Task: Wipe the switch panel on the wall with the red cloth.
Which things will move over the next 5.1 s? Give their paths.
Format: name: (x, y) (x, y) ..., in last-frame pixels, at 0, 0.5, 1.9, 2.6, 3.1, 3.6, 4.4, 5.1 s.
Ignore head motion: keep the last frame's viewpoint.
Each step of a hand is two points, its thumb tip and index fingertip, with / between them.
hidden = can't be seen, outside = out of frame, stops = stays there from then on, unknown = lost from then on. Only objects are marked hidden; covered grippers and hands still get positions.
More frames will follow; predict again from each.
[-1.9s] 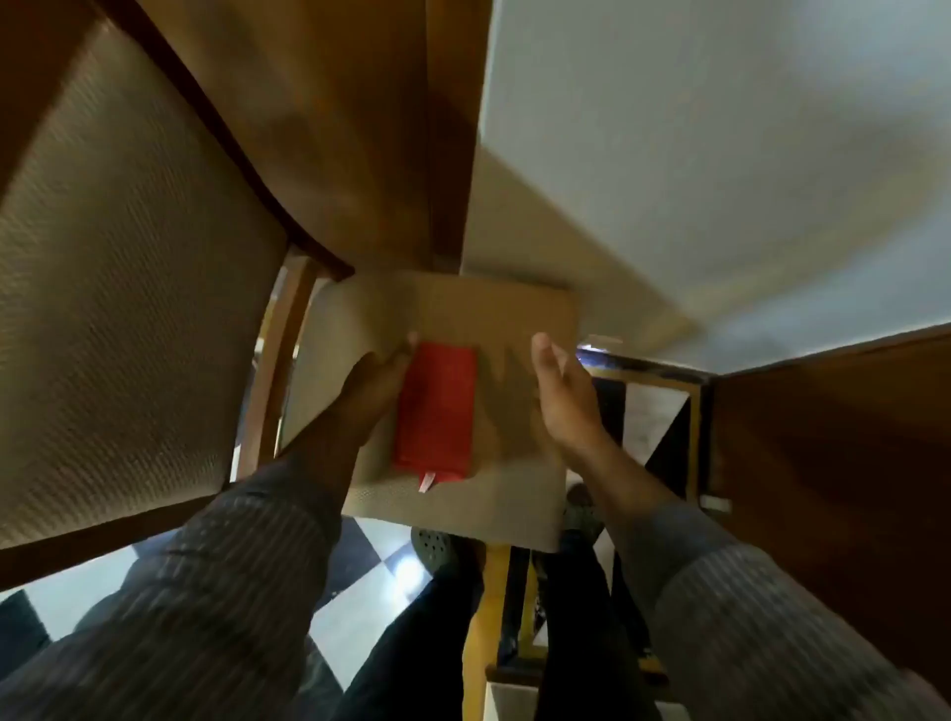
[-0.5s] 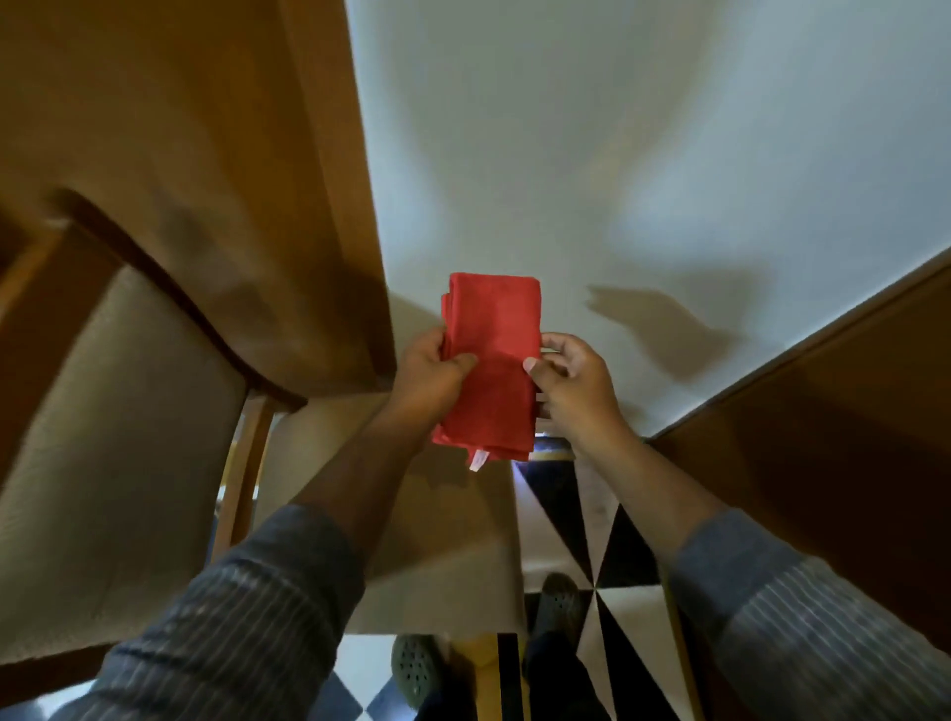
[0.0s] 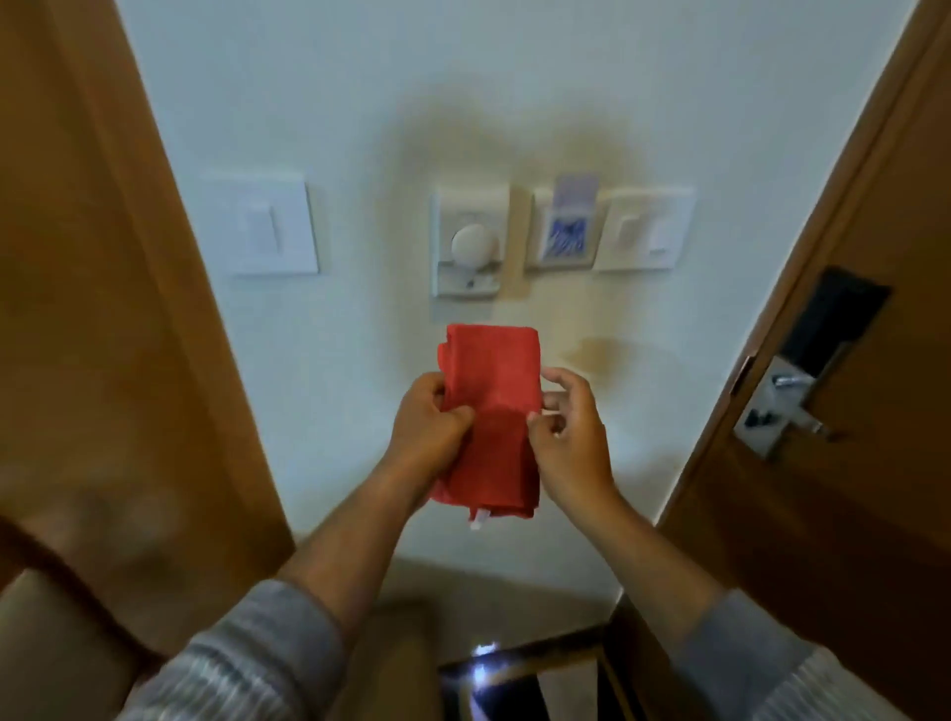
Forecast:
red cloth: (489, 421) (593, 262) (567, 255) (565, 255) (574, 272) (583, 265) (576, 246) (575, 277)
left hand: (467, 413)/(472, 386) (561, 267)/(568, 243) (524, 62)/outside (528, 69)/outside stops
right hand: (533, 410)/(541, 369) (607, 276)/(601, 218) (530, 263)/(545, 211) (517, 264)/(526, 210) (531, 288)/(531, 240) (535, 293)/(545, 231) (523, 267)/(540, 197) (532, 310)/(532, 248)

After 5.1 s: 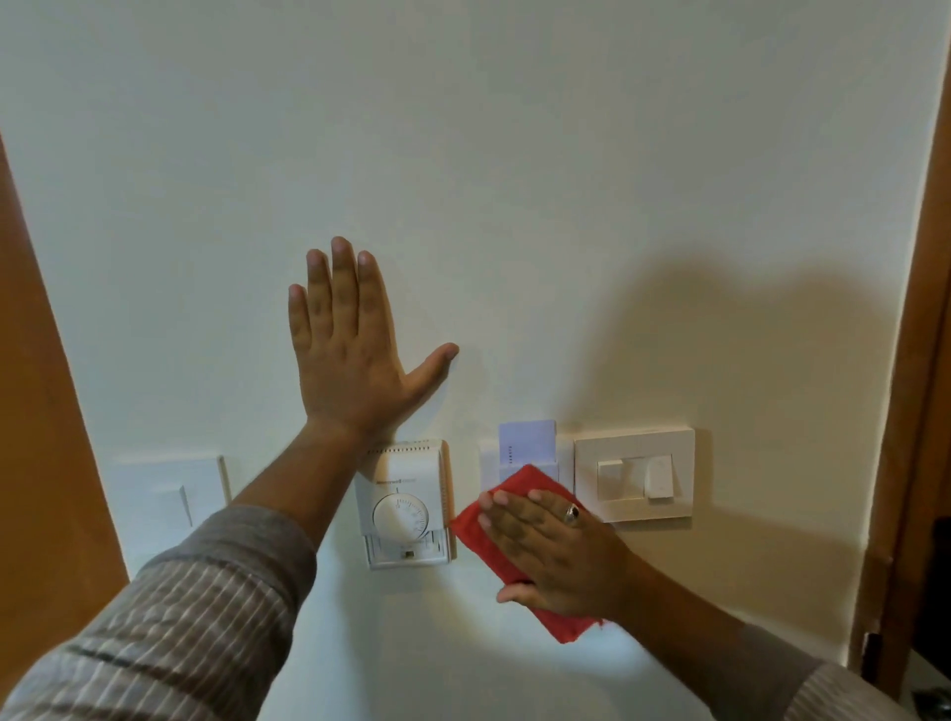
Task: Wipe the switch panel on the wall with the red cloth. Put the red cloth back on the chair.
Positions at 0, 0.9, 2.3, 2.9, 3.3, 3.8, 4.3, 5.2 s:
red cloth: (538, 550) (533, 544) (561, 536) (524, 530) (524, 539) (536, 546) (538, 544) (300, 710)
left hand: (447, 338)/(355, 250) (448, 340)/(357, 251) (448, 339)/(357, 253) (448, 340)/(359, 254) (449, 340)/(360, 254) (448, 342)/(360, 254) (449, 350)/(361, 259) (239, 602)/(272, 635)
right hand: (499, 583)/(485, 508) (497, 574)/(471, 507) (524, 560)/(520, 478) (487, 517)/(496, 458) (487, 524)/(503, 459) (512, 519)/(507, 465) (548, 487)/(570, 482) (331, 658)/(374, 603)

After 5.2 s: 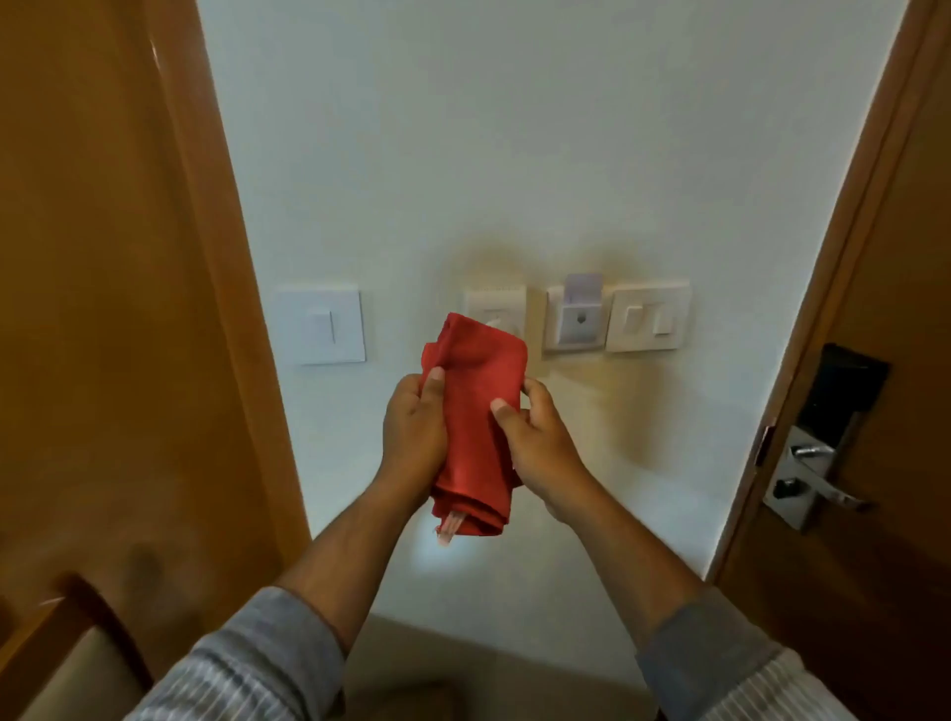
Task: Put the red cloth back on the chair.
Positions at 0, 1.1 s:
red cloth: (475, 424) outside
left hand: (433, 363)/(451, 385) outside
right hand: (497, 392)/(506, 373) outside

